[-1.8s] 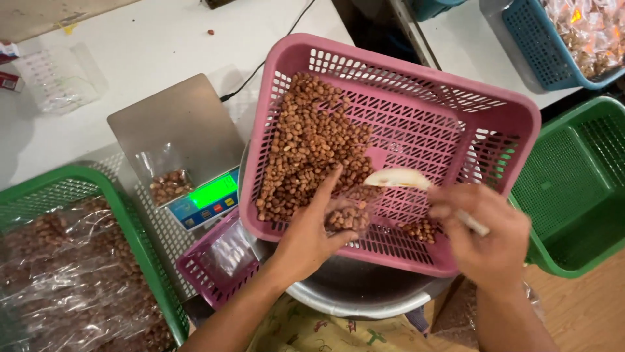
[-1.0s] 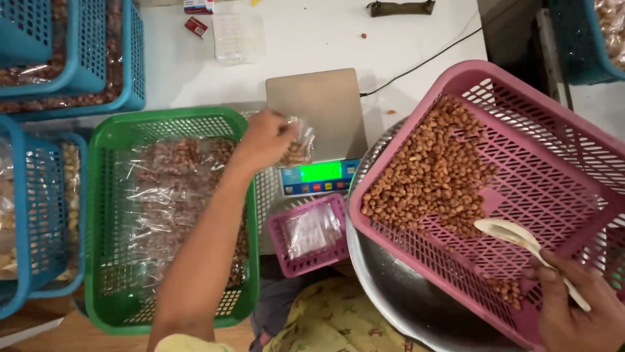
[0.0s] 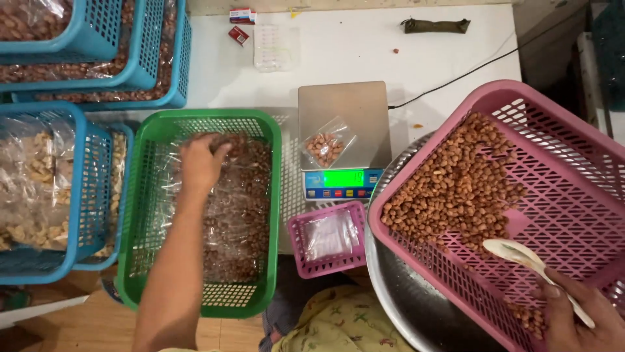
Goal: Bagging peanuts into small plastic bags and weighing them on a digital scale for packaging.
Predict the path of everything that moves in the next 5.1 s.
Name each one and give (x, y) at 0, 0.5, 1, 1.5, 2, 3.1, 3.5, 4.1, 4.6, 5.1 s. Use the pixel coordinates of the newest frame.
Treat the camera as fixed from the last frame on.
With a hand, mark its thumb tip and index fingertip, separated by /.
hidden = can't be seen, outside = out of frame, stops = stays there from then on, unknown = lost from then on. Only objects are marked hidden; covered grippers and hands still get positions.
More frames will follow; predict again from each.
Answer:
white plastic spoon: (532, 262) (545, 270) (518, 294) (448, 224) (484, 245) (545, 250) (518, 197) (490, 215) (539, 257) (516, 270)
small clear peanut bag: hidden hidden (352, 201) (387, 193) (427, 232) (440, 217) (412, 216) (413, 217) (413, 220) (418, 225)
left hand: (229, 145)/(220, 137) (308, 223)/(314, 222) (353, 211)/(335, 214) (384, 216)/(372, 167) (421, 224)/(432, 222) (453, 250)/(456, 217) (416, 240)/(419, 208) (418, 241)/(422, 205) (415, 243)/(423, 209) (418, 245)/(425, 214)
right hand: (557, 282)/(551, 270) (570, 293)/(571, 282) (526, 299)/(530, 298) (446, 223)/(445, 225) (510, 251)/(498, 241) (555, 273)/(552, 276) (521, 215)/(519, 223) (501, 221)/(498, 217) (556, 266)/(550, 258) (535, 274)/(529, 270)

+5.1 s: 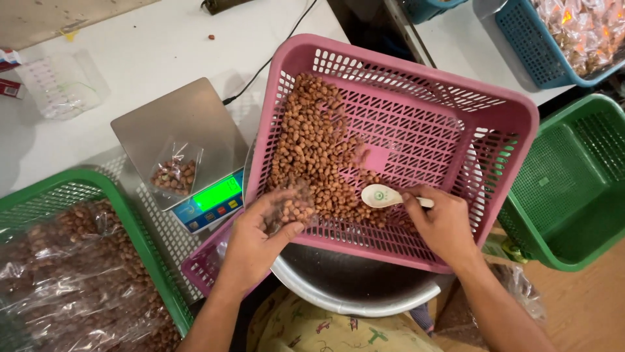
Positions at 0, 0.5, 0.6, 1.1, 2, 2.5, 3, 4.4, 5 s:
white plastic spoon: (394, 198) (391, 204) (394, 199) (384, 206) (392, 210) (421, 204) (413, 192) (408, 193) (401, 192)
small clear peanut bag: (176, 171) (176, 171) (176, 171) (176, 171) (176, 171) (176, 171) (176, 171) (112, 138) (72, 220)
small clear peanut bag: (294, 207) (294, 209) (294, 207) (297, 212) (297, 212) (343, 207) (363, 212) (170, 168) (170, 168)
left hand: (301, 227)/(295, 193) (304, 229)/(300, 197) (303, 231)/(300, 198) (302, 232)/(300, 199) (303, 232)/(302, 200) (347, 229)/(344, 187) (372, 233)/(372, 192) (121, 133)/(118, 122) (87, 212)/(73, 208)
right hand: (408, 194)/(403, 192) (404, 203)/(401, 199) (409, 200)/(405, 195) (399, 208)/(393, 201) (405, 210)/(401, 207) (435, 206)/(431, 204) (429, 204)/(426, 198) (425, 194)/(424, 191) (419, 192)/(415, 188)

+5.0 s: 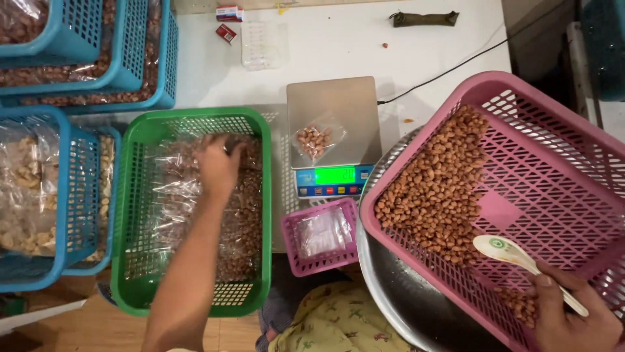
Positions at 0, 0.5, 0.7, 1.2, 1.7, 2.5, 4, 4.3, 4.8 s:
white plastic spoon: (522, 260) (538, 271) (524, 263) (502, 281) (463, 227) (524, 255) (522, 254) (504, 255) hidden
small clear peanut bag: (315, 139) (315, 139) (315, 139) (315, 139) (315, 139) (315, 139) (320, 109) (341, 126) (465, 246)
small clear peanut bag: hidden hidden hidden (354, 213) (391, 219) (481, 248) (319, 137) stops
left hand: (243, 146)/(236, 138) (271, 150)/(250, 154) (318, 230)/(317, 230) (364, 211)/(344, 213) (382, 220)/(387, 213) (481, 264)/(488, 236) (335, 117)/(330, 104) (358, 143)/(341, 110) (476, 260)/(491, 229)
right hand: (546, 269)/(542, 264) (564, 282)/(560, 275) (548, 278)/(544, 269) (511, 283)/(515, 284) (469, 234)/(461, 224) (538, 271)/(532, 264) (547, 267)/(545, 258) (520, 268)/(521, 256) (493, 292)/(485, 266)

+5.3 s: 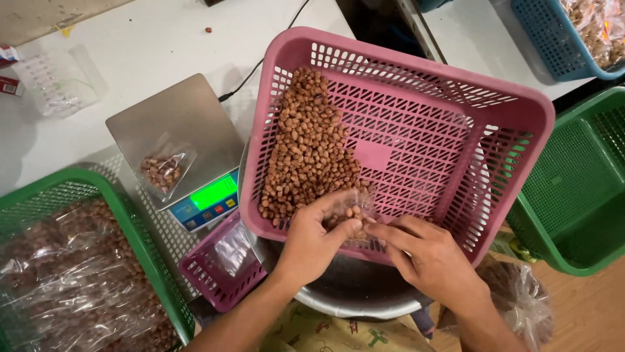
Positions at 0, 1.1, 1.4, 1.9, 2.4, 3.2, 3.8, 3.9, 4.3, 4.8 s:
white plastic spoon: hidden (390, 221) (388, 216) (383, 202) (395, 211) (412, 186) (428, 193) (417, 194) (408, 197) (373, 205)
small clear peanut bag: (350, 217) (166, 162) (166, 165) (166, 165) (166, 165) (166, 165) (143, 151) (138, 148) (118, 134) (265, 209)
small clear peanut bag: (165, 168) (139, 144) (130, 136) (290, 205) (310, 213) (335, 214) (169, 159) (167, 157) (162, 169) (162, 169)
left hand: (359, 223)/(360, 191) (172, 148)/(180, 165) (155, 135)/(150, 119) (302, 228)/(273, 155) (318, 235)/(304, 175) (347, 234)/(340, 179) (209, 174)/(216, 178) (173, 138)/(179, 151) (119, 140)/(113, 125) (275, 224)/(236, 164)
right hand: (387, 241)/(368, 230) (402, 225)/(397, 197) (402, 218)/(398, 197) (396, 213)/(389, 206) (403, 220)/(400, 223) (437, 210)/(422, 207) (449, 200)/(444, 194) (438, 202)/(433, 195) (425, 207)/(422, 197) (395, 220)/(380, 214)

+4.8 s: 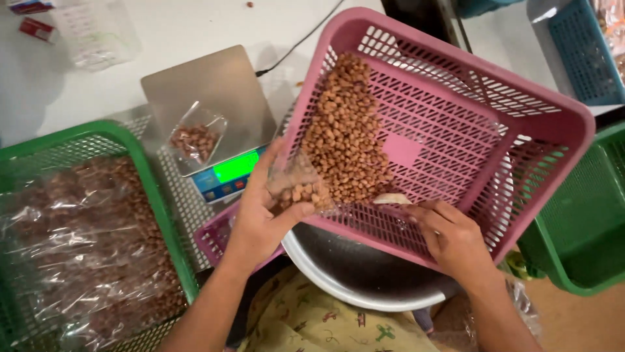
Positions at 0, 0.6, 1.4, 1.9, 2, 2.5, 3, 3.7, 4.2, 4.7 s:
white plastic spoon: (400, 200) (405, 201) (457, 181) (468, 183) (467, 185) (438, 191) (432, 171) (429, 193) (427, 213) (358, 182)
small clear peanut bag: (299, 189) (336, 192) (361, 199) (354, 208) (297, 188) (199, 135) stops
small clear peanut bag: (196, 138) (196, 138) (196, 138) (196, 138) (196, 138) (156, 93) outside (3, 247) (31, 238) (31, 238)
left hand: (311, 204)/(279, 139) (349, 215)/(335, 161) (373, 220)/(369, 162) (351, 211)/(358, 194) (289, 189)/(306, 185) (174, 94)/(167, 81) outside (81, 240)/(81, 224) (248, 240)/(242, 239) (284, 187)/(260, 166)
right hand: (422, 217)/(407, 210) (418, 215)/(411, 212) (488, 207)/(465, 199) (493, 200)/(489, 197) (490, 197)/(487, 193) (460, 202)/(456, 190) (460, 190)/(450, 179) (448, 203)/(446, 197) (435, 217)/(438, 212) (356, 182)/(354, 183)

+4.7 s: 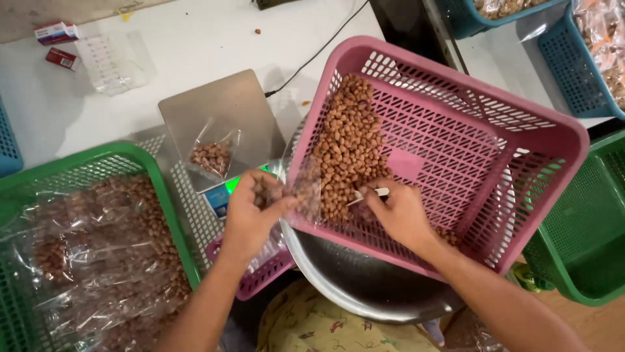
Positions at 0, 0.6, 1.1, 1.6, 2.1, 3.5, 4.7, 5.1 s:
white plastic spoon: (366, 196) (412, 205) (440, 208) (476, 185) (457, 182) (420, 200) (360, 187) (403, 195)
small clear peanut bag: (213, 154) (213, 154) (213, 154) (213, 154) (213, 154) (30, 252) hidden hidden
small clear peanut bag: (298, 194) (349, 210) (381, 207) (385, 202) (352, 219) (212, 148) stops
small clear peanut bag: hidden hidden hidden hidden hidden hidden (293, 201) (341, 209)
left hand: (297, 201)/(273, 181) (335, 197)/(344, 194) (389, 205)/(383, 191) (403, 223)/(398, 194) (347, 210)/(359, 201) (37, 265)/(33, 240) (296, 213)/(279, 184) (329, 203)/(337, 203)
right hand: (364, 195)/(362, 196) (427, 201)/(416, 200) (460, 207)/(451, 206) (495, 210)/(492, 209) (479, 196)/(475, 196) (440, 204)/(434, 199) (371, 185)/(364, 183) (427, 193)/(416, 189)

